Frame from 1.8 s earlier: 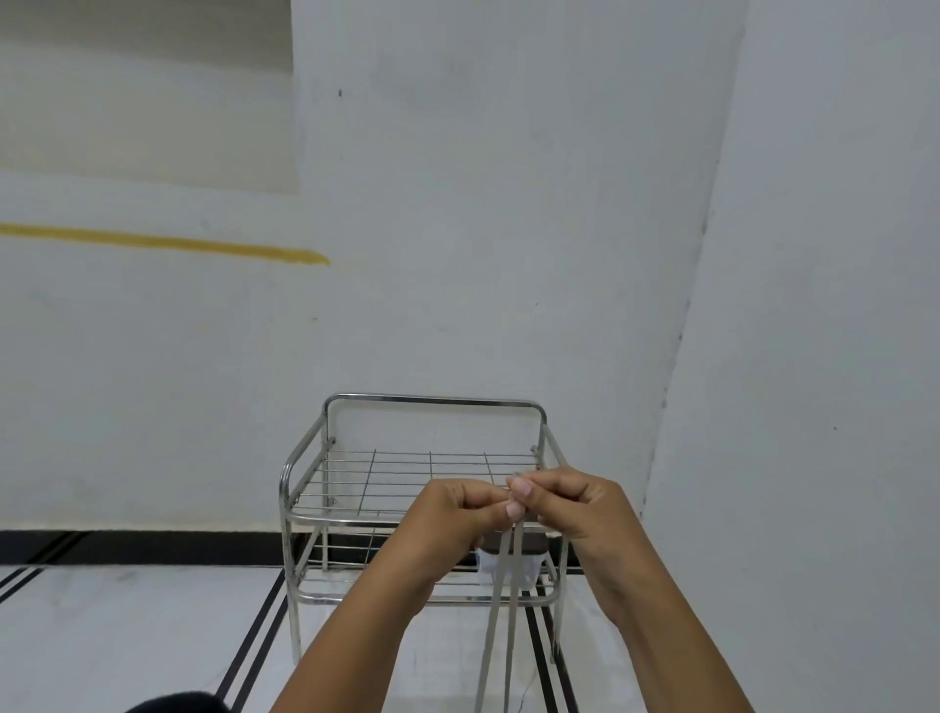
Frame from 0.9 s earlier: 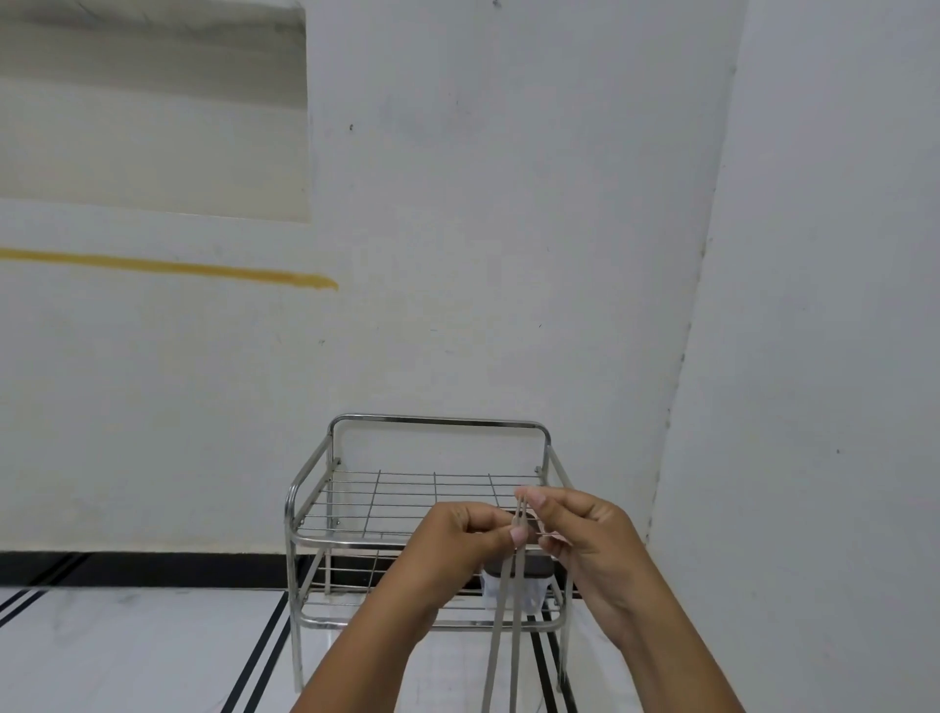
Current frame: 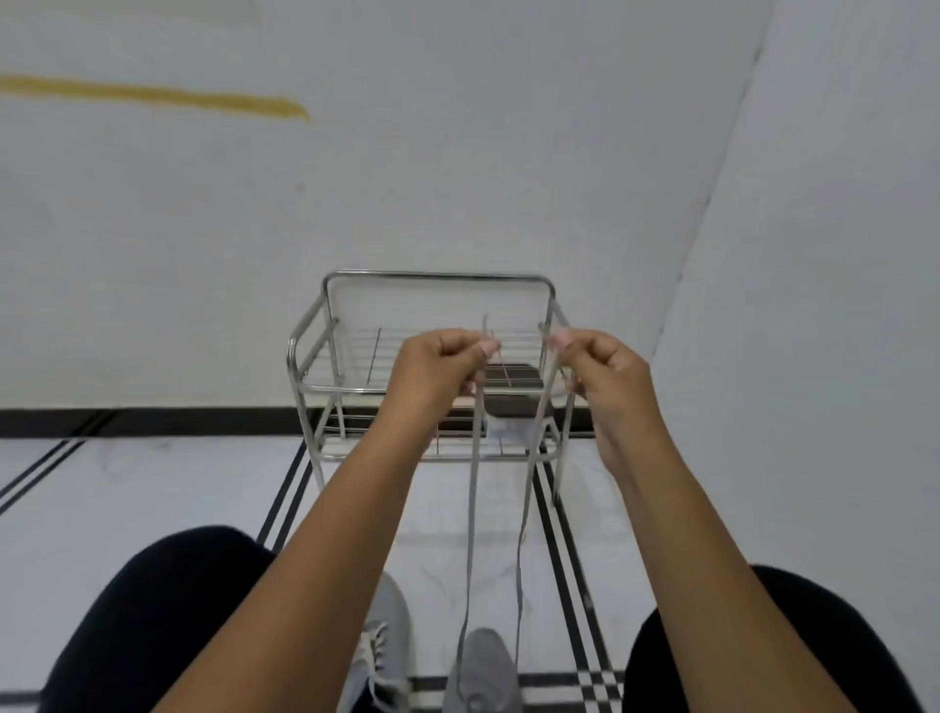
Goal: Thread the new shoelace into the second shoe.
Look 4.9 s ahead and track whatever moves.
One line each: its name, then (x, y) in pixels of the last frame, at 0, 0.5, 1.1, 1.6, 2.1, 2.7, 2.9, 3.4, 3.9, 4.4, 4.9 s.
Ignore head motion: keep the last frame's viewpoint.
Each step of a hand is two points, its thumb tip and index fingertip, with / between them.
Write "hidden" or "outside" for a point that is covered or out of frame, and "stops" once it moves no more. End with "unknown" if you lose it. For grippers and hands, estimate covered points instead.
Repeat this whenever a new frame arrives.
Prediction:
white shoelace: (474, 485) (453, 675) (461, 704) (457, 698) (479, 696) outside (475, 699) (469, 709) outside (471, 685) (465, 682)
grey sneaker: (483, 679) (483, 679) (480, 684) (479, 697) (478, 706) outside outside outside stops
left hand: (495, 341)/(499, 345) (438, 685)/(428, 666) outside outside (350, 581)/(364, 577) (420, 672)/(416, 671) (370, 573)/(387, 587) outside (467, 701)/(440, 703) (487, 592)/(500, 611) (458, 601)/(461, 627)
right hand: (556, 333)/(549, 335) outside outside outside outside outside outside outside outside (518, 642)/(513, 680) (544, 543)/(534, 552)

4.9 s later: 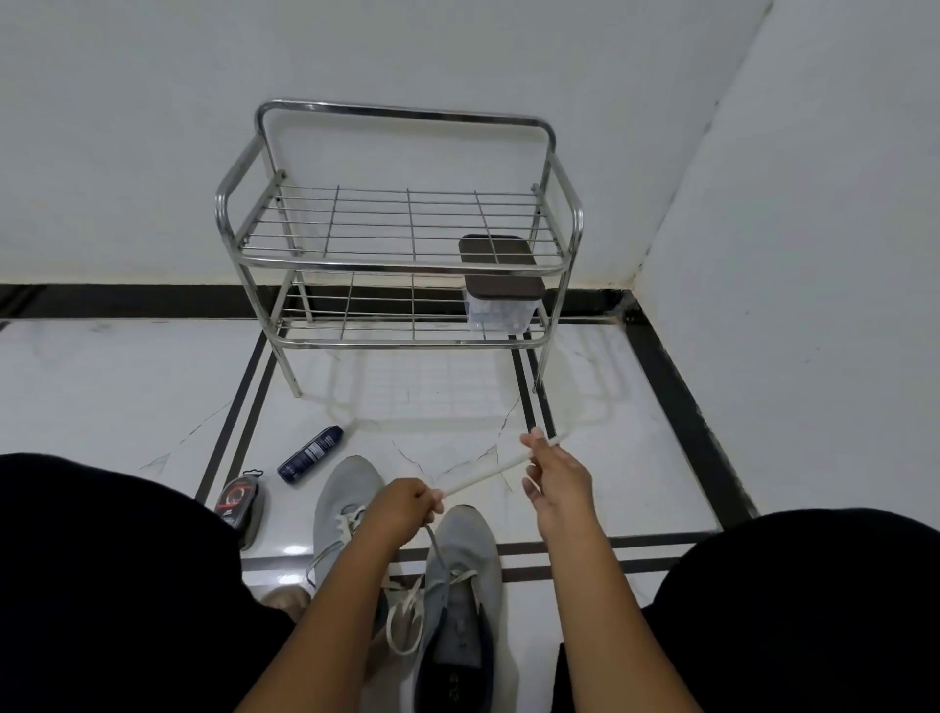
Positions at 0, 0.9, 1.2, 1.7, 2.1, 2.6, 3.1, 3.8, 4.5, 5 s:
white shoelace: (444, 563) (434, 555) (430, 578) (433, 581) (461, 575) (466, 577) (469, 579) (476, 579) (462, 555) (455, 563)
grey sneaker: (460, 615) (460, 615) (460, 615) (460, 615) (457, 604) (462, 606) (464, 607) (470, 600) (471, 589) (463, 593)
left hand: (436, 488)/(440, 513) (413, 471)/(424, 462) (468, 481)/(477, 489) (459, 504)/(451, 514) (455, 584)/(453, 594) (450, 576)/(452, 586) (449, 584)/(454, 590) (464, 580)/(467, 576) (424, 592)/(422, 588) (436, 590)/(429, 581)
right hand: (529, 433)/(518, 441) (490, 467)/(485, 458) (475, 463)/(478, 467) (508, 507)/(499, 513) (489, 598)/(467, 590) (490, 611)/(465, 592) (493, 617)/(465, 595) (488, 595)/(486, 594) (567, 528)/(561, 527) (495, 574)/(486, 580)

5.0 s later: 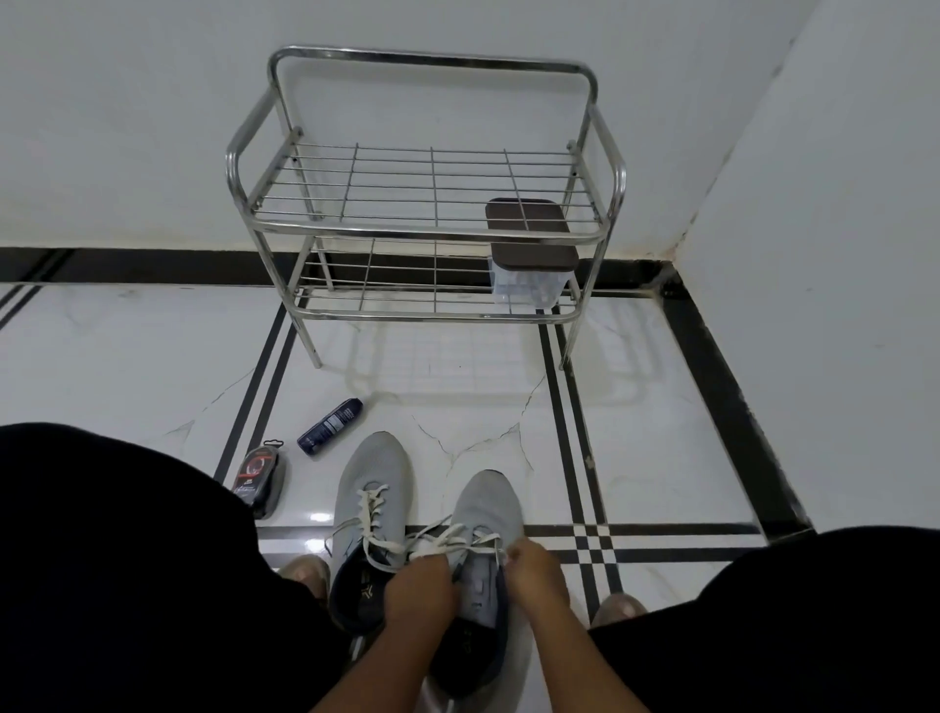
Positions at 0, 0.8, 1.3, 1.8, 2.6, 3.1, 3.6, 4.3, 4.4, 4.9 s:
white shoelace: (473, 544) (471, 543) (474, 549) (475, 548) (470, 549) (463, 555) (463, 562) (478, 552) stops
grey sneaker: (480, 581) (471, 582) (472, 586) (475, 588) (470, 591) (472, 595) (471, 604) (477, 594) stops
left hand: (453, 571)/(446, 561) (456, 545)/(449, 547) (443, 541)/(433, 543) (456, 567)/(452, 578) (447, 570)/(449, 570) (447, 575)/(447, 574) (450, 574)/(453, 580) (355, 470)/(370, 462) (358, 439)/(373, 444) (357, 504)/(369, 493)
right hand: (514, 557)/(504, 563) (497, 548)/(495, 563) (534, 568)/(532, 572) (517, 495)/(513, 487) (486, 557)/(477, 555) (481, 559)/(474, 565) (474, 574)/(468, 589) (522, 593)/(522, 585) (520, 591)/(518, 587) (513, 585)/(519, 584)

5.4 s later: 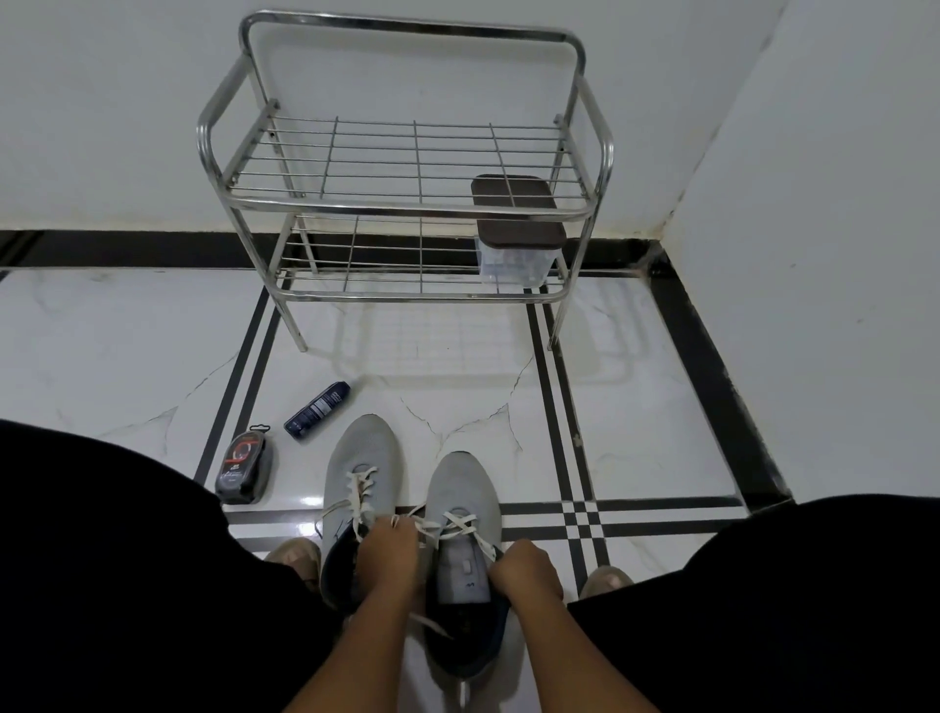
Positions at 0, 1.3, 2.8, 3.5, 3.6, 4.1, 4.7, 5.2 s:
white shoelace: (460, 528) (468, 521) (464, 527) (465, 522) (462, 523) (462, 521) (474, 521) (478, 522)
left hand: (401, 521)/(402, 532) (445, 486)/(441, 495) (460, 440)/(474, 447) (402, 457)/(409, 442) (444, 446)/(464, 438) (467, 460)/(466, 471) (467, 536)/(467, 553) (475, 537)/(470, 552)
right hand: (501, 563)/(506, 560) (504, 562)/(508, 552) (481, 434)/(476, 433) (512, 466)/(507, 450) (478, 469)/(483, 461) (499, 455)/(491, 454) (493, 539)/(492, 549) (496, 540)/(490, 545)

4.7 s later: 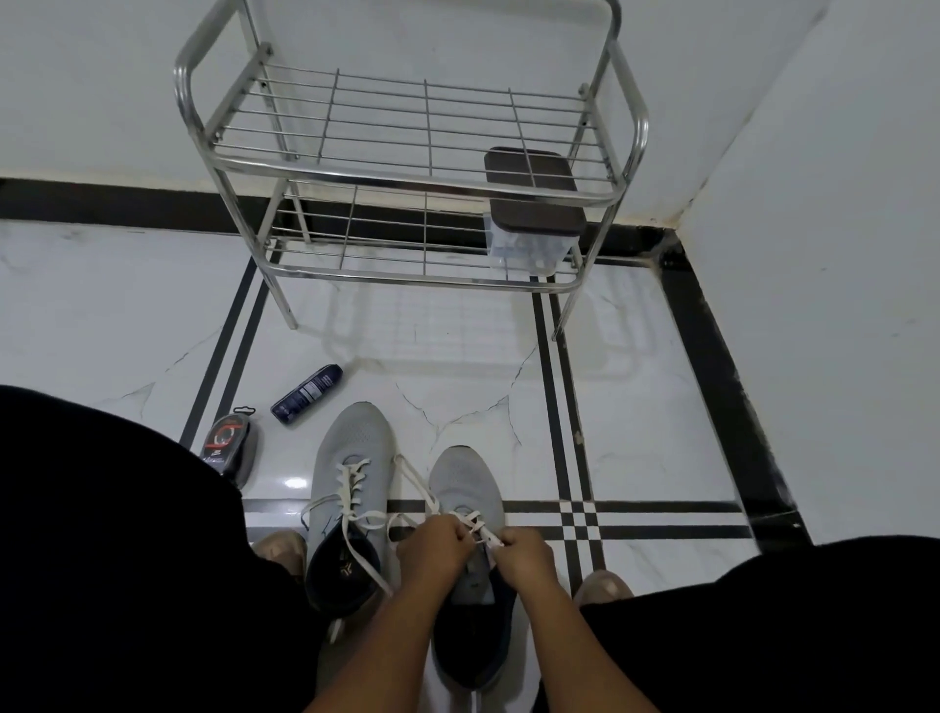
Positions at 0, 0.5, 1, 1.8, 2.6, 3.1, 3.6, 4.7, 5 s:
white shoelace: (472, 523) (475, 524) (475, 524) (479, 527) (465, 529) (463, 537) (463, 539) (453, 544) (450, 544)
grey sneaker: (472, 567) (472, 567) (474, 568) (476, 571) (470, 572) (463, 583) (463, 583) (458, 585) (458, 589)
left hand: (463, 539)/(463, 557) (471, 540)/(466, 556) (465, 533)/(461, 554) (474, 533)/(476, 534) (460, 553)/(430, 555) (441, 540)/(428, 543) (427, 545)/(421, 546) (431, 574)/(437, 569) (430, 576)/(437, 573)
right hand: (490, 542)/(487, 551) (492, 542)/(486, 546) (492, 546)/(489, 550) (491, 538)/(487, 549) (513, 514)/(509, 519) (542, 534)/(548, 507) (501, 554)/(504, 553) (465, 560)/(460, 563) (460, 555)/(458, 553)

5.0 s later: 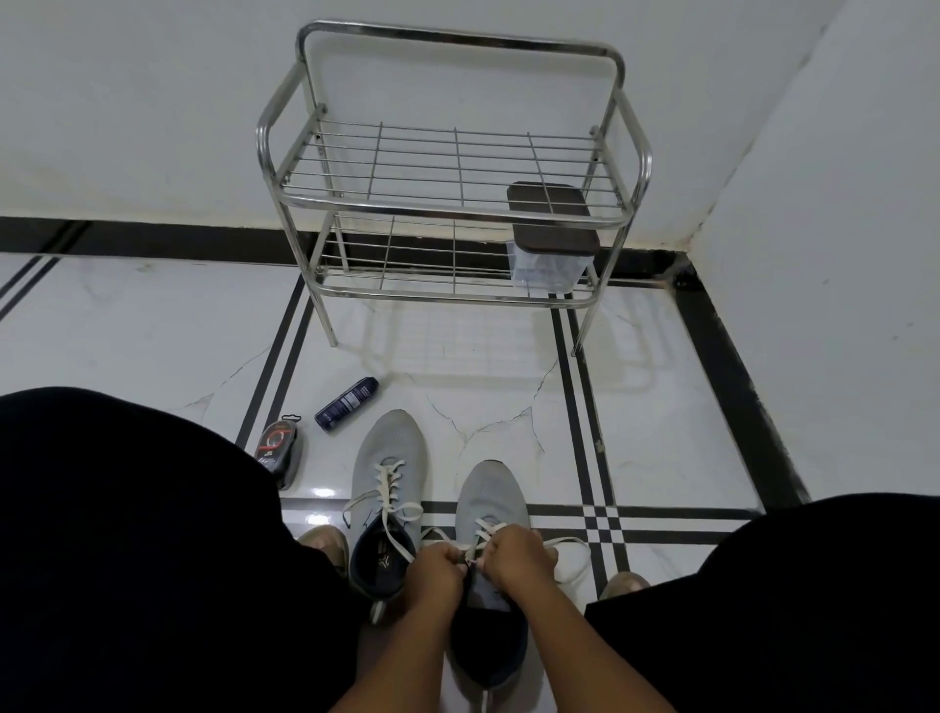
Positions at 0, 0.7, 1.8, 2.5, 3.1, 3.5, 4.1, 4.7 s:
white shoelace: (480, 538) (490, 539) (492, 540) (494, 540) (491, 537) (491, 536) (493, 532) (501, 539)
left hand: (461, 568)/(468, 566) (436, 530)/(434, 532) (436, 541)/(418, 522) (477, 526)/(473, 534) (495, 426)/(498, 426) (456, 422)/(458, 416) (456, 458)/(444, 446) (499, 520)/(491, 537)
right hand: (489, 548)/(487, 548) (532, 591)/(532, 582) (523, 556)/(525, 553) (525, 555)/(526, 549) (513, 439)/(505, 439) (495, 458)/(495, 478) (521, 484)/(524, 482) (515, 557)/(520, 555)

